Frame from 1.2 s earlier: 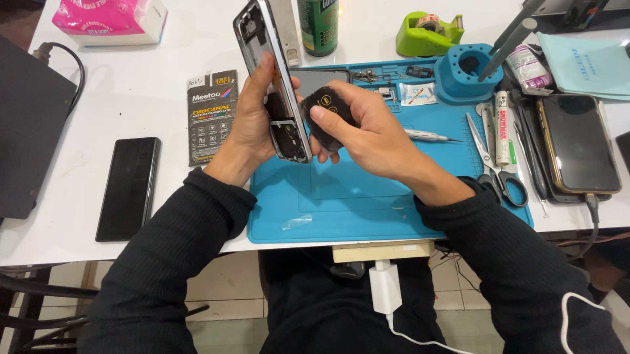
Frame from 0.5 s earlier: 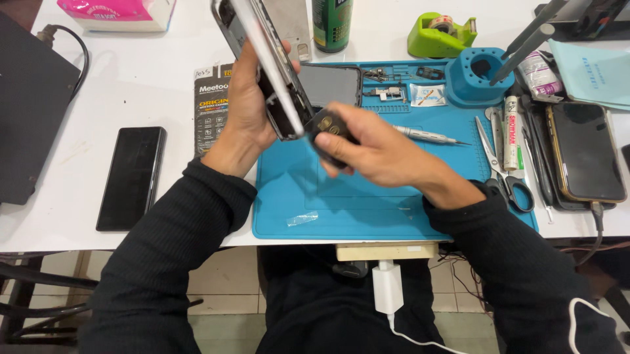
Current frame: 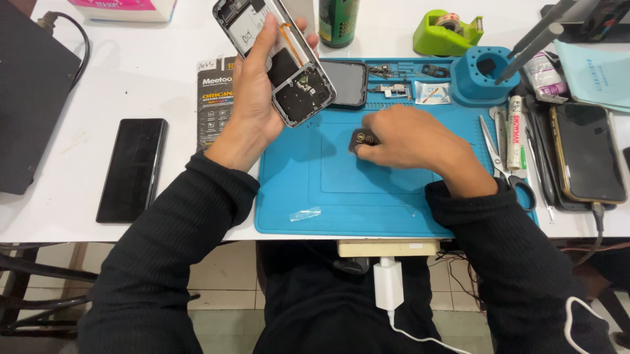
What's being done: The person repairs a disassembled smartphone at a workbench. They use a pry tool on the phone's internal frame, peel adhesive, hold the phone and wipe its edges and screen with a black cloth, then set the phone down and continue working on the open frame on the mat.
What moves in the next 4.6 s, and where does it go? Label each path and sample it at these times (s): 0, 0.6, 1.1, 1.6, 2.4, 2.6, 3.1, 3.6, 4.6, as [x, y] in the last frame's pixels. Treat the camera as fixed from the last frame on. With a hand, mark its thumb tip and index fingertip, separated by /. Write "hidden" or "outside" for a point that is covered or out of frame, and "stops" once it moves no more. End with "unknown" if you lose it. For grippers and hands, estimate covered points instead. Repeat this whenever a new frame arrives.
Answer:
open smartphone frame: [275, 57] [305, 76] [301, 151] [318, 178] [350, 162] [355, 166] [346, 172] [339, 164] [344, 175]
left hand: [268, 19]/[294, 24] [247, 54]/[304, 43] [232, 146]/[284, 114] [241, 170]/[266, 163] [323, 204]/[297, 173] [321, 227]/[276, 167] [299, 227]/[305, 129] [299, 194]/[314, 125] [301, 204]/[317, 146]
right hand: [358, 150]/[373, 142] [330, 140]/[351, 86] [344, 212]/[338, 127] [365, 199]/[342, 102] [334, 183]/[341, 108] [351, 197]/[328, 112] [345, 208]/[311, 124] [346, 159]/[331, 113] [392, 90]/[410, 67]

